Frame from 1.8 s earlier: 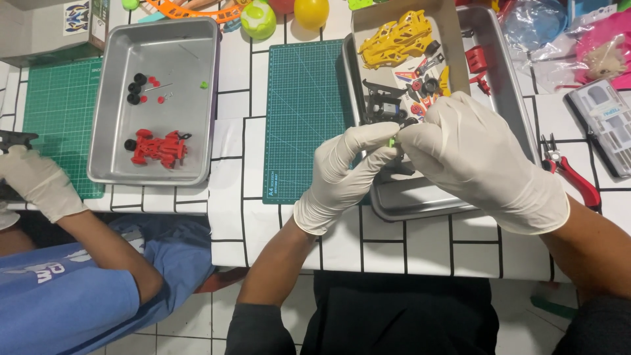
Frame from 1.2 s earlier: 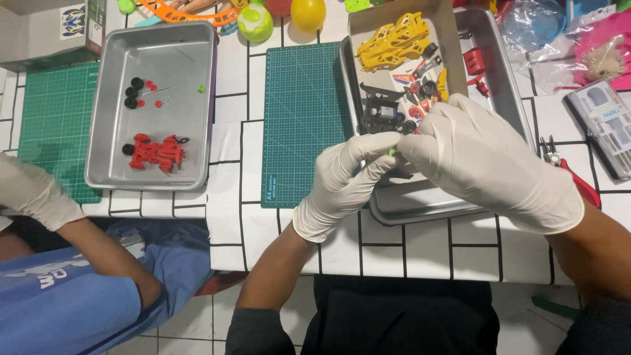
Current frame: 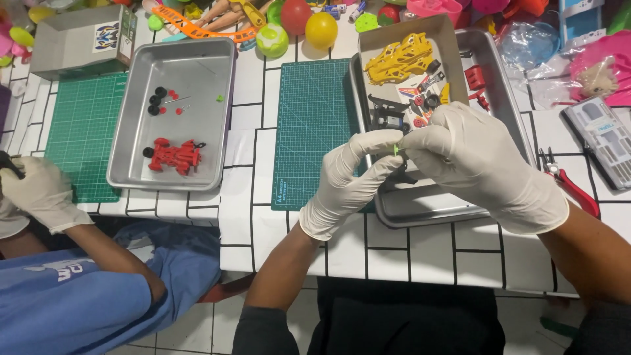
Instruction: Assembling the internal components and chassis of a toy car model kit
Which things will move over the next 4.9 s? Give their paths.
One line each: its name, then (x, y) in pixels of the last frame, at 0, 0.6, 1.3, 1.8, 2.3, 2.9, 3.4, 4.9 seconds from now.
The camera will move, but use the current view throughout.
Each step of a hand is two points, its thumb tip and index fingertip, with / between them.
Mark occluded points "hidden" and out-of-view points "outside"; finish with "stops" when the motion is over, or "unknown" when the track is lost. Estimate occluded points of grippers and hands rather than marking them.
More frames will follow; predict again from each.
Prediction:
metal axle with small green gear: (396, 149) (407, 164) (413, 168) (404, 163) (346, 169) (346, 163) (346, 160) (368, 268)
left hand: (398, 162)/(393, 136) (403, 171)/(405, 154) (411, 182)/(414, 163) (412, 180)/(412, 148) (274, 171)/(272, 154) (299, 198)/(293, 182) (303, 197)/(296, 180) (359, 286)/(363, 277)
right hand: (417, 134)/(414, 144) (430, 165)/(425, 172) (437, 154)/(433, 171) (423, 152)/(420, 164) (368, 162)/(373, 164) (357, 153)/(362, 156) (364, 154)/(369, 157) (385, 251)/(385, 244)

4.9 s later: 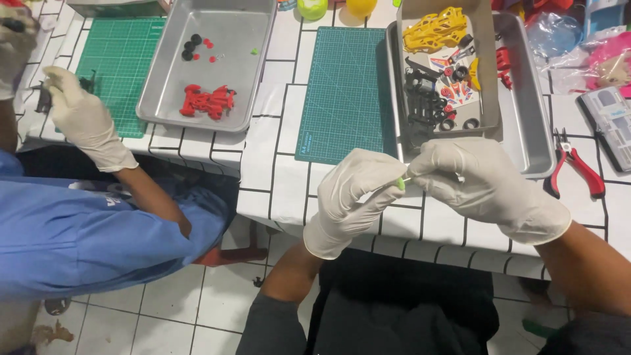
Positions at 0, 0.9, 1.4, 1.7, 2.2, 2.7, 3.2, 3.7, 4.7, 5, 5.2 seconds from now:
metal axle with small green gear: (402, 183) (463, 139) (456, 73) (442, 57) (433, 70) (430, 66) (423, 66) (424, 71) (421, 67) (419, 63) (423, 59)
left hand: (403, 181)/(402, 181) (457, 134)/(459, 131) (453, 68)/(456, 69) (408, 58)/(410, 58) (415, 93)/(412, 70) (406, 78)/(413, 59) (422, 77)/(426, 47) (422, 78)/(426, 62) (423, 71)/(425, 55) (405, 74)/(413, 58) (404, 73)/(402, 55)
right hand: (415, 179)/(415, 173) (478, 123)/(486, 127) (466, 71)/(471, 74) (452, 58)/(456, 54) (453, 70)/(454, 85) (444, 63)/(447, 72) (436, 70)/(439, 67) (446, 74)/(441, 77) (435, 70)/(440, 68) (440, 63)/(442, 63) (443, 57)/(445, 58)

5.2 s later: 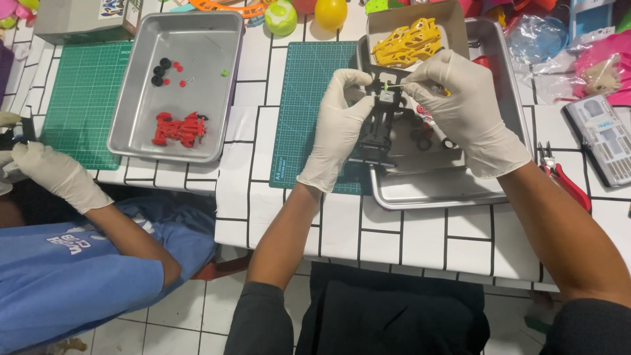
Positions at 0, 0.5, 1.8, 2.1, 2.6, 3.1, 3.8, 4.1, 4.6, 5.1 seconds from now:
black toy car chassis with motor: (380, 118) (390, 117) (390, 117) (391, 115) (380, 118) (389, 120) (390, 120) (403, 113) (408, 112) (408, 108)
left hand: (372, 99)/(367, 81) (378, 100)/(367, 81) (378, 96)/(374, 72) (377, 94)/(371, 75) (368, 91)/(361, 81) (375, 94)/(371, 82) (373, 96)/(373, 83) (373, 91)/(370, 83) (380, 96)/(380, 102) (376, 91)/(375, 91)
right hand: (410, 82)/(410, 84) (403, 87)/(410, 81) (428, 72)/(412, 82) (422, 77)/(414, 75) (419, 91)/(429, 69) (419, 101)/(404, 94) (413, 94)/(410, 74) (425, 84)/(419, 60) (430, 86)/(425, 56) (425, 82)/(420, 58)

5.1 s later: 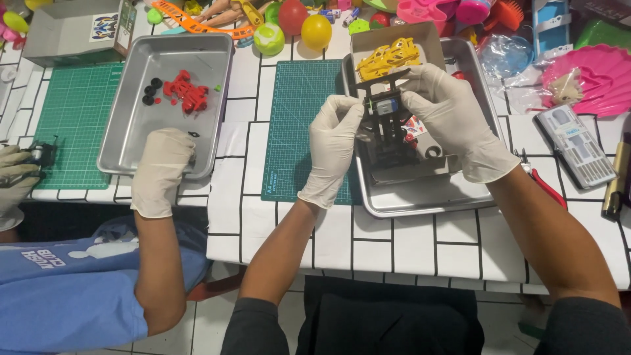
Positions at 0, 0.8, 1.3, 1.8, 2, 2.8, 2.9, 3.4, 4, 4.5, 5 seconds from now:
metal axle with small green gear: (373, 103) (370, 103) (368, 104) (368, 106) (369, 106) (367, 106) (369, 106) (349, 87) (345, 87) (357, 93) (364, 94)
black toy car chassis with motor: (390, 120) (386, 121) (385, 122) (387, 123) (386, 122) (385, 122) (386, 122) (361, 106) (358, 107) (371, 112) (374, 114)
small black wheel: hidden hidden hidden hidden hidden hidden hidden (396, 126) (393, 125) (402, 96) (400, 92)
left hand: (360, 106)/(359, 106) (359, 107)/(359, 106) (363, 106)/(360, 104) (355, 101)/(352, 99) (356, 102)/(353, 100) (355, 103)/(352, 101) (349, 100)/(355, 95) (352, 105)/(339, 76) (348, 104)/(337, 72) (358, 109)/(351, 76) (361, 111)/(356, 79)
right hand: (405, 96)/(399, 75) (398, 112)/(390, 92) (392, 109)/(388, 91) (400, 105)/(392, 90) (400, 105)/(393, 89) (400, 105)/(392, 90) (400, 103)/(393, 88) (425, 85)/(412, 70) (393, 132)/(403, 124) (409, 102)/(397, 86) (401, 97)/(401, 81)

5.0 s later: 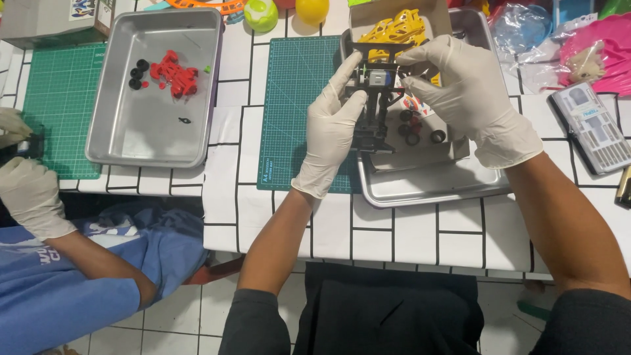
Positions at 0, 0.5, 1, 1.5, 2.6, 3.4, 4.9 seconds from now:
small black wheel: (404, 72) (408, 71) (407, 72) (407, 71) (405, 71) (409, 76) (412, 88)
left hand: (362, 93)/(356, 57) (363, 93)/(356, 57) (362, 93)/(355, 57) (362, 94)/(356, 57) (361, 94)/(353, 59) (365, 96)/(355, 68) (361, 98)/(352, 73)
right hand: (406, 76)/(405, 58) (404, 79)/(405, 57) (406, 77)/(406, 58) (403, 79)/(406, 57) (403, 80)/(407, 55) (413, 77)/(408, 67) (412, 90)/(402, 69)

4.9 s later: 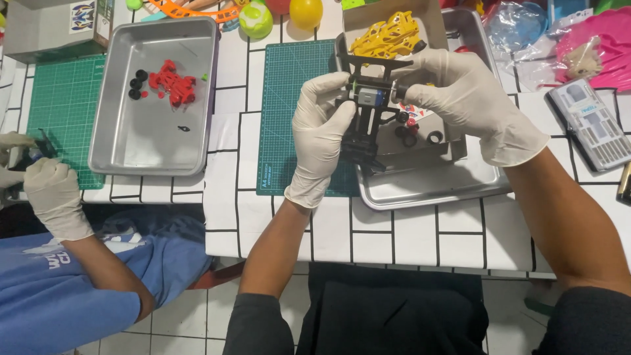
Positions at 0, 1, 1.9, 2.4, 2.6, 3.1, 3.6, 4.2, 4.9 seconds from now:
metal axle with small green gear: (355, 90) (305, 64) (355, 96) (364, 85) (362, 88) (364, 91) (368, 89) (373, 93) (382, 101)
black toy car chassis with motor: (368, 111) (330, 78) (378, 91) (388, 85) (385, 86) (386, 89) (392, 88) (397, 88) (387, 100)
small black wheel: (399, 93) (337, 41) (383, 56) (398, 44) (394, 47) (392, 54) (398, 49) (398, 51) hidden
left hand: (352, 103)/(342, 78) (320, 88)/(295, 58) (366, 107)/(350, 71) (354, 94)/(351, 93) (353, 95)/(350, 96) (353, 96)/(346, 86) (358, 101)/(353, 97) (366, 107)/(361, 99) (380, 127)/(373, 61)
right hand: (402, 93)/(392, 72) (408, 121)/(413, 124) (385, 109)/(386, 47) (397, 86)/(399, 32) (392, 87)/(394, 40) (389, 79)/(393, 43) (396, 85)/(399, 38) (402, 87)/(400, 43) (391, 113)/(381, 46)

